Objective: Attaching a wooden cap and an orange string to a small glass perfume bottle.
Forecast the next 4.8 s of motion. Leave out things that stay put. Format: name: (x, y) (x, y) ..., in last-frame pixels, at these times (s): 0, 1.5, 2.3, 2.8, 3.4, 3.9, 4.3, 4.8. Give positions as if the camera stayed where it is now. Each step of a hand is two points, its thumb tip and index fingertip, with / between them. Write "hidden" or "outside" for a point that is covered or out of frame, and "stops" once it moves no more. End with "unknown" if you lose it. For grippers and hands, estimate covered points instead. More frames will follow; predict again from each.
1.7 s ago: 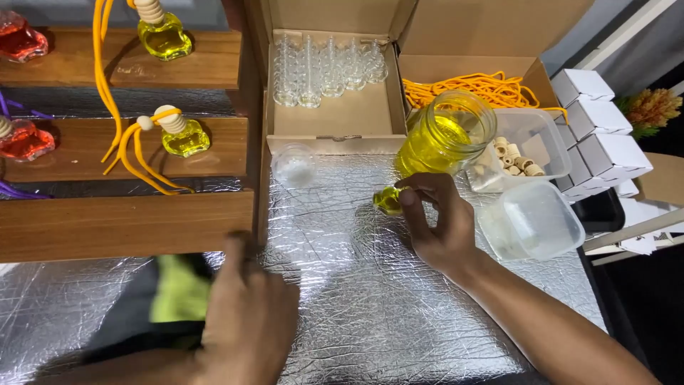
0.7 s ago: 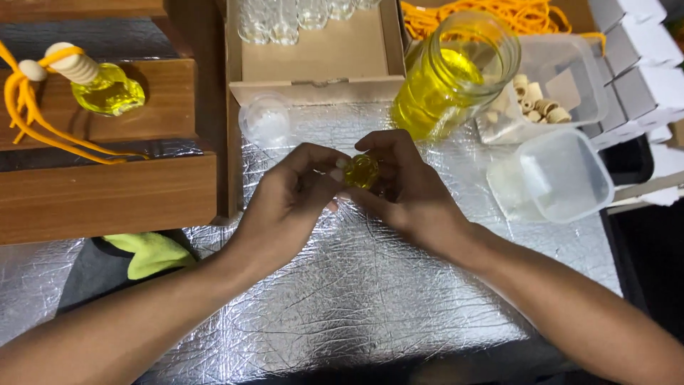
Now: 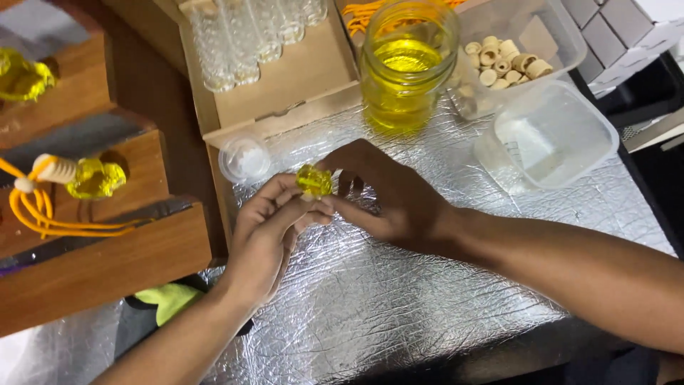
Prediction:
small glass perfume bottle with yellow liquid: (314, 181) (315, 204) (335, 191) (330, 178) (328, 174) (330, 176) (329, 177) (322, 181)
left hand: (305, 203)/(315, 189) (288, 195)/(311, 221) (312, 206)/(314, 189) (322, 216)/(319, 164) (316, 214)/(313, 166) (321, 217)/(312, 166) (321, 219)/(311, 170) (320, 218)/(307, 171)
right hand: (329, 206)/(319, 170) (323, 235)/(310, 182) (330, 206)/(315, 163) (334, 192)/(330, 166) (336, 184)/(338, 167) (335, 188)/(336, 163) (335, 187)/(331, 166) (343, 187)/(347, 137)

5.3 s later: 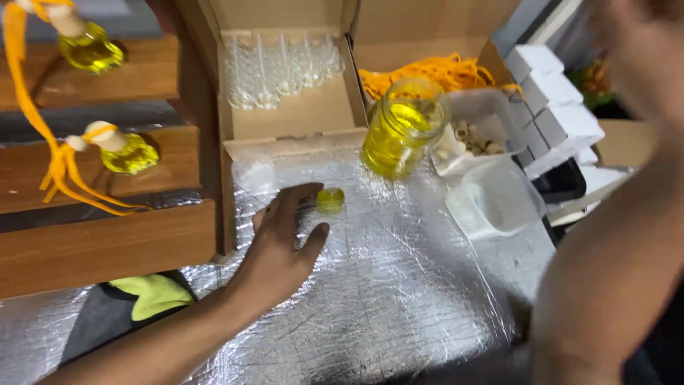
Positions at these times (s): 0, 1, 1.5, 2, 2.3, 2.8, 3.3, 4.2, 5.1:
ribbed wooden cap: hidden hidden (488, 127) (435, 167) (401, 192) (342, 237) (355, 248) (358, 270) (357, 252)
left hand: (322, 228)/(320, 187) (327, 232)/(325, 194) (322, 226)/(320, 186) (340, 254)/(344, 226) (338, 253)/(326, 239) (345, 249)/(336, 229) (358, 255)/(373, 243) (368, 288)/(368, 268) (363, 260)/(359, 260)

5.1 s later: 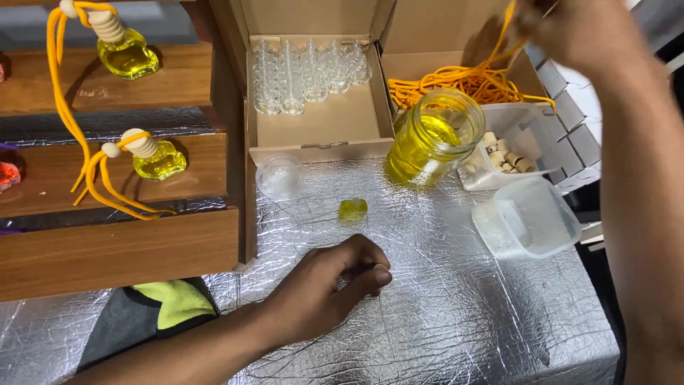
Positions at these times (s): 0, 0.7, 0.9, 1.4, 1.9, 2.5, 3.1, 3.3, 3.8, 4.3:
ribbed wooden cap: (379, 268) (350, 251) (356, 251) (348, 241) (352, 255) (358, 260) (356, 245) (350, 243) (322, 242) (327, 236)
orange string: (504, 32) (397, 321) (391, 295) (409, 275) (415, 312) (438, 308) (438, 309) (439, 305) (450, 306) (452, 306)
left hand: (385, 277)/(381, 276) (347, 236)/(356, 246) (356, 237)/(356, 250) (344, 229)/(344, 249) (349, 241)/(351, 254) (354, 244)/(357, 251) (364, 249)/(360, 241) (362, 248)/(358, 242) (352, 239)/(357, 233) (332, 241)/(354, 233)
right hand: (520, 32)/(515, 35) (385, 276)/(399, 274) (361, 251)/(375, 252) (386, 216)/(399, 225) (359, 257)/(362, 260) (360, 261)/(347, 240) (361, 260)/(367, 256) (367, 248)/(362, 240) (369, 241)/(367, 234) (367, 245)/(363, 227)

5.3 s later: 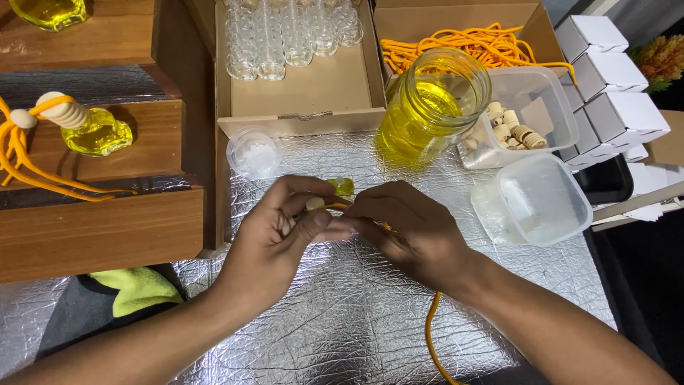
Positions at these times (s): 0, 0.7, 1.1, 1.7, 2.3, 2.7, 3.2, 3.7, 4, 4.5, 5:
ribbed wooden cap: (315, 204) (317, 215) (318, 204) (326, 206) (337, 218) (342, 221) (338, 215) (338, 213) (338, 220) (342, 232) (343, 227)
left hand: (325, 216)/(332, 195) (336, 235)/(332, 209) (321, 214)/(339, 191) (328, 217)/(341, 183) (337, 227)/(349, 197) (342, 236)/(347, 205) (330, 219)/(335, 204) (339, 230)/(336, 205) (344, 242)/(333, 213) (352, 252)/(342, 227) (348, 246)/(342, 223)
right hand: (351, 223)/(352, 209) (354, 229)/(353, 209) (364, 231)/(365, 228) (365, 226)/(366, 222) (361, 220)/(365, 215) (356, 219)/(363, 217) (353, 214)/(356, 212) (351, 217)/(354, 211) (354, 220)/(351, 212) (354, 224)/(346, 219) (357, 222)/(350, 221)

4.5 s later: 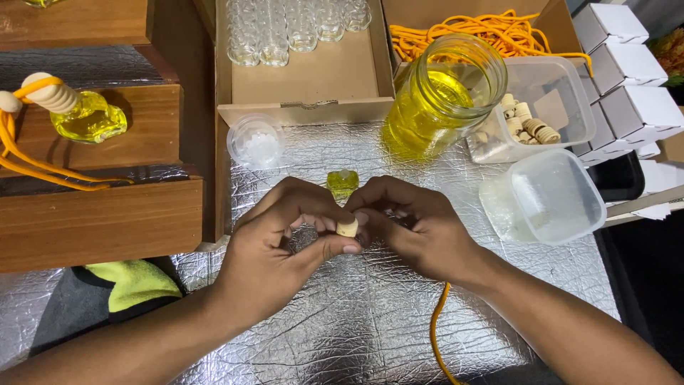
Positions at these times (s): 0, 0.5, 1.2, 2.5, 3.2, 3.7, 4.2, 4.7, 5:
ribbed wooden cap: (346, 227) (348, 222) (346, 219) (349, 228) (346, 217) (345, 207) stops
left hand: (357, 248)/(347, 222) (352, 241)/(347, 218) (351, 238)/(344, 218) (359, 249)/(350, 222) (353, 240)/(338, 215) (339, 223)/(339, 200) (344, 226)/(331, 208) (331, 209)/(334, 209) (330, 209)/(334, 208)
right hand: (359, 218)/(350, 212) (361, 217)/(354, 215) (359, 216)/(356, 218) (358, 220)/(349, 219) (358, 214)/(353, 215) (361, 216)/(367, 210) (361, 214)/(358, 207) stops

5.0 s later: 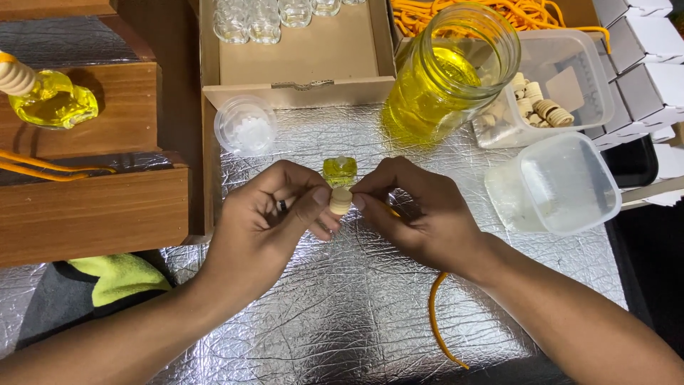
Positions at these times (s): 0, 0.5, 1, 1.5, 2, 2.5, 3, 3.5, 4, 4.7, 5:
left hand: (325, 199)/(330, 198) (346, 225)/(337, 197) (335, 214)/(336, 193) (338, 218)/(335, 198) (338, 216)/(335, 198) (339, 220)/(331, 201) (340, 217)/(335, 193) (330, 203)/(329, 201) (330, 201)/(332, 199) (295, 184)/(308, 199) (316, 186)/(326, 196)
right hand: (360, 203)/(360, 195) (355, 207)/(353, 197) (357, 204)/(356, 195) (355, 209)/(356, 201) (356, 205)/(358, 199) (353, 207)/(347, 204) (353, 215)/(357, 184) (353, 220)/(351, 190) (352, 226)/(351, 192) (347, 228)/(346, 213) (347, 223)/(348, 213)

